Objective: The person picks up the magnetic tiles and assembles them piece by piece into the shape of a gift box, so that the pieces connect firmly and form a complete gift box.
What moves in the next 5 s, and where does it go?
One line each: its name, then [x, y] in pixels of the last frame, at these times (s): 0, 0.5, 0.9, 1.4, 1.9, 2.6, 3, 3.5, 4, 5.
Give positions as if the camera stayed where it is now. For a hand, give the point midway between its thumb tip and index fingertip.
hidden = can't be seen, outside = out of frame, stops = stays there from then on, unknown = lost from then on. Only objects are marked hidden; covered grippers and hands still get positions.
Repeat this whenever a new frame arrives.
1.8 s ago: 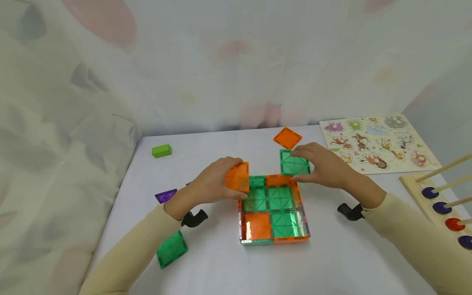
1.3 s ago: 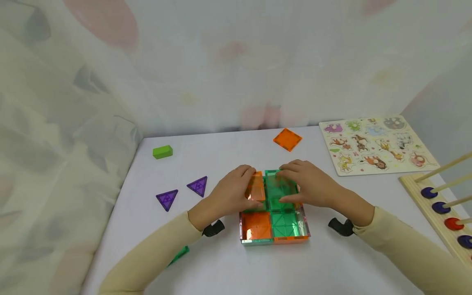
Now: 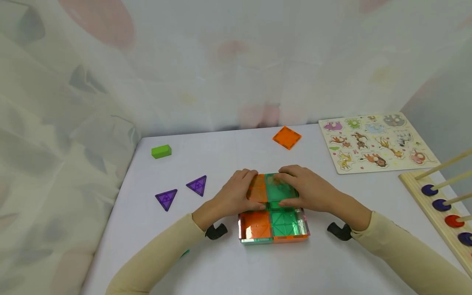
orange square magnetic tile: [287, 138] [287, 138] [287, 138] [287, 138] [285, 137] [284, 139] [289, 147] [290, 148] [294, 153] [287, 209]
green square magnetic tile: [185, 252] [185, 252] [185, 252] [185, 252] [185, 252] [172, 243] [182, 245] [239, 218] [257, 217] [255, 217]
left hand: [257, 190] [245, 190] [244, 192] [240, 189] [180, 195] [169, 250] [177, 252] [236, 224] [255, 227] [256, 228]
right hand: [272, 192] [276, 186] [279, 185] [293, 151] [285, 136] [281, 141] [286, 149] [287, 150] [290, 153] [283, 217]

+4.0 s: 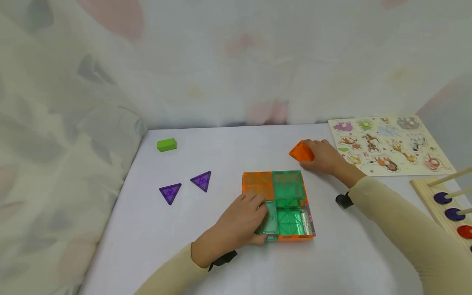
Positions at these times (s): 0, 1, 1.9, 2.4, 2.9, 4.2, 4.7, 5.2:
orange square magnetic tile: [302, 152] [294, 211] [293, 218] stops
purple triangle magnetic tile: [170, 193] [170, 193] [170, 193] [170, 193] hidden [179, 184] [244, 192] [287, 192]
left hand: [259, 227] [260, 228] [256, 229] [252, 232] [185, 184] [173, 184] [239, 197] [285, 197]
right hand: [298, 153] [289, 218] [292, 230] [295, 230] [306, 220] [313, 216] [314, 217] [318, 218]

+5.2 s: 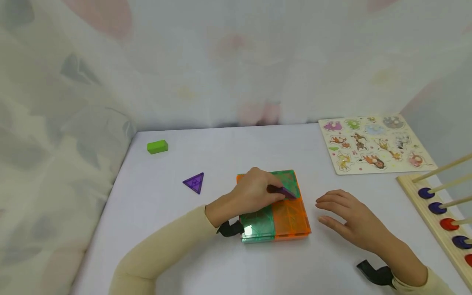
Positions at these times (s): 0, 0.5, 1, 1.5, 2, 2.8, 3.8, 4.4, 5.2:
purple triangle magnetic tile: [195, 182] [195, 182] [195, 182] [195, 182] [195, 182] [197, 182] [250, 193] [259, 199] [259, 198]
left hand: [280, 197] [281, 201] [282, 199] [282, 202] [204, 167] [191, 185] [241, 197] [251, 203] [251, 201]
right hand: [312, 216] [312, 216] [313, 219] [312, 220] [313, 221] [312, 222] [314, 222] [312, 222] [306, 233]

